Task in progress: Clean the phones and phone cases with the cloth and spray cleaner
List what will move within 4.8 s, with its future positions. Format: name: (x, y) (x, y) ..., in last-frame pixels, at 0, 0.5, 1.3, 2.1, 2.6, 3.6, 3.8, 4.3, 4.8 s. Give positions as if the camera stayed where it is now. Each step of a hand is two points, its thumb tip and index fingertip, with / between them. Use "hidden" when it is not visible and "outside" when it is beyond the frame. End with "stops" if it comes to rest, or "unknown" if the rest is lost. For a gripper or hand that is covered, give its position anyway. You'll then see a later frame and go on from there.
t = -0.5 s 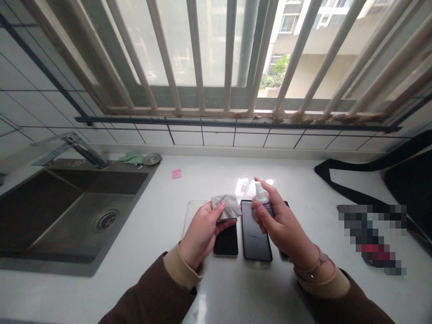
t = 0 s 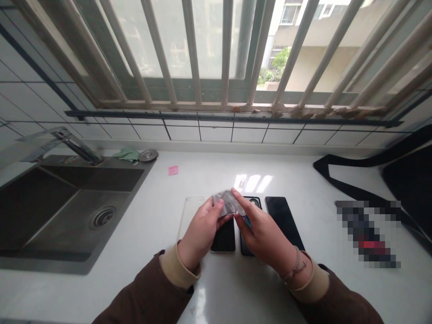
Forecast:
small white spray bottle: (246, 219) (245, 215) (252, 215) (372, 302) (266, 211) (244, 217) (252, 211) (259, 224) (251, 219)
left hand: (226, 199)/(231, 194) (223, 197)/(231, 196) (221, 195)/(231, 195) (220, 195)/(230, 193) (220, 195)/(230, 194) (219, 196)/(228, 190) (218, 195)/(227, 188) (223, 200)/(231, 189) (223, 198)/(233, 191)
right hand: (239, 218)/(233, 191) (240, 218)/(233, 199) (250, 219)/(241, 199) (284, 247)/(302, 234) (264, 220)/(263, 201) (238, 216)/(233, 200) (240, 215)/(240, 196) (268, 197)/(254, 230) (248, 200)/(249, 232)

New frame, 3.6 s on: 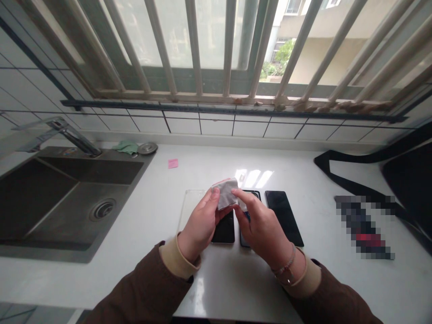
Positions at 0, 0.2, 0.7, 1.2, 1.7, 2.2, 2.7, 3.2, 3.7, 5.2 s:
small white spray bottle: (244, 209) (252, 203) (258, 216) (250, 212) (247, 212) (247, 212) (247, 212) (247, 211) (266, 210) (255, 208)
gray cleaning cloth: (227, 193) (225, 192) (228, 191) (231, 196) (234, 197) (236, 198) (237, 198) (233, 197) (227, 196) (227, 196)
left hand: (219, 188)/(228, 182) (217, 187)/(227, 181) (222, 192)/(231, 182) (223, 190)/(233, 184) (227, 196)/(237, 186) (228, 196)/(239, 187) (231, 197)/(243, 189) (224, 193)/(235, 186) (218, 186)/(230, 184) (221, 188)/(231, 186)
right hand: (238, 208)/(233, 192) (239, 207)/(240, 188) (268, 189)/(253, 222) (248, 192)/(248, 224) (243, 194)/(246, 225) (244, 194)/(247, 225) (243, 193)/(247, 224) (246, 193)/(247, 225) (272, 185)/(267, 223) (262, 184)/(248, 209)

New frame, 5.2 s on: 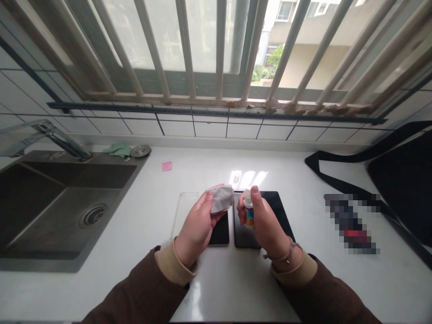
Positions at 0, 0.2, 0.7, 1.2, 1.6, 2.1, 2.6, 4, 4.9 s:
small white spray bottle: (249, 209) (254, 201) (257, 184) hidden hidden hidden hidden (258, 197) (258, 205)
gray cleaning cloth: (221, 198) (221, 198) (215, 193) (210, 188) (214, 189) (220, 200) (219, 200) (219, 199) (214, 193)
left hand: (215, 190)/(226, 188) (213, 189)/(222, 190) (205, 185)/(216, 183) (200, 189)/(206, 174) (207, 193)/(212, 177) (213, 190)/(221, 188) (214, 191)/(222, 188) (214, 190)/(222, 191) (203, 187)/(213, 181)
right hand: (255, 186)/(242, 210) (261, 179)/(249, 193) (275, 171)/(254, 184) (226, 187)/(231, 211) (225, 187)/(227, 213) unknown

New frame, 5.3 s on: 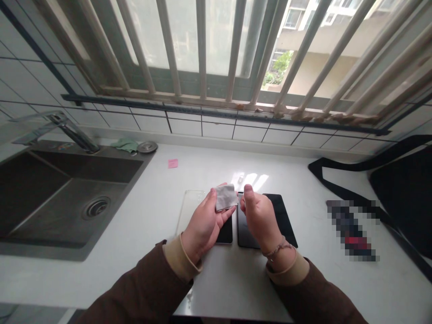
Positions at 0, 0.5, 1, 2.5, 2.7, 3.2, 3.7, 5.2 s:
small white spray bottle: (244, 200) (249, 195) (254, 190) (231, 182) (229, 183) (221, 183) (232, 170) (234, 167)
clear spray bottle cap: (240, 180) (240, 180) (240, 180) (246, 164) (234, 174) (225, 175) (235, 161) (236, 158)
gray cleaning cloth: (225, 197) (226, 197) (231, 199) (222, 197) (220, 197) (213, 197) (215, 192) (259, 186)
left hand: (216, 187)/(227, 185) (216, 187)/(228, 185) (227, 192)/(235, 190) (218, 187)/(225, 186) (216, 187)/(224, 185) (211, 185)/(216, 183) (211, 185)/(216, 183) (183, 206)/(178, 213)
right hand: (247, 186)/(247, 213) (238, 189)/(242, 214) (264, 174)/(251, 183) (243, 160)/(244, 162) (232, 171)/(232, 169) (218, 186)/(223, 170) (230, 168)/(231, 153) (270, 182)/(261, 183)

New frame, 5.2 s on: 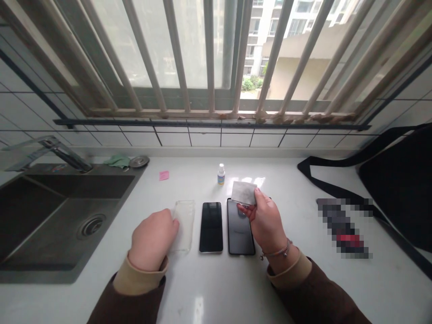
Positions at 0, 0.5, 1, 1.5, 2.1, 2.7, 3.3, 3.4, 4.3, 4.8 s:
gray cleaning cloth: (244, 193) (242, 196) (244, 195) (232, 201) (226, 206) (221, 203) (214, 219) (213, 217) (222, 204) (220, 206)
transparent phone case: (183, 226) (190, 211) (219, 204) (225, 217) (228, 223) (226, 225) (215, 211) (214, 211) (222, 224) (220, 222)
left hand: (173, 218)/(168, 226) (187, 200)/(189, 203) (213, 197)/(216, 203) (222, 210)/(224, 195) (222, 206)/(229, 196) (217, 206)/(242, 227) (205, 195)/(217, 188) (206, 195)/(218, 187) (218, 202)/(236, 203) (217, 202)/(238, 217)
right hand: (254, 187)/(247, 189) (249, 189)/(244, 191) (253, 187)/(247, 189) (239, 200)/(231, 194) (229, 209)/(220, 198) (226, 212)/(216, 205) (215, 229)/(206, 217) (216, 227)/(207, 218) (227, 212)/(218, 204) (227, 215)/(216, 211)

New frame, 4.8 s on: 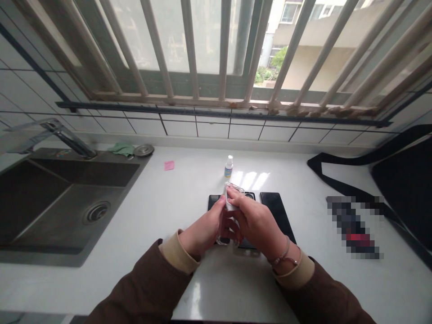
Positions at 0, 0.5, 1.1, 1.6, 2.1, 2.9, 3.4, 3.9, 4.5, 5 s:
gray cleaning cloth: (229, 199) (238, 195) (249, 190) (218, 221) (221, 226) (229, 197) (224, 218) (233, 191) (223, 209) (226, 217)
transparent phone case: (231, 215) (217, 204) (229, 216) (220, 205) (222, 209) (227, 216) (219, 201) (229, 216) (218, 201) (217, 197)
left hand: (226, 194)/(248, 211) (209, 184)/(216, 180) (223, 191)/(233, 189) (213, 187)/(220, 181) unknown

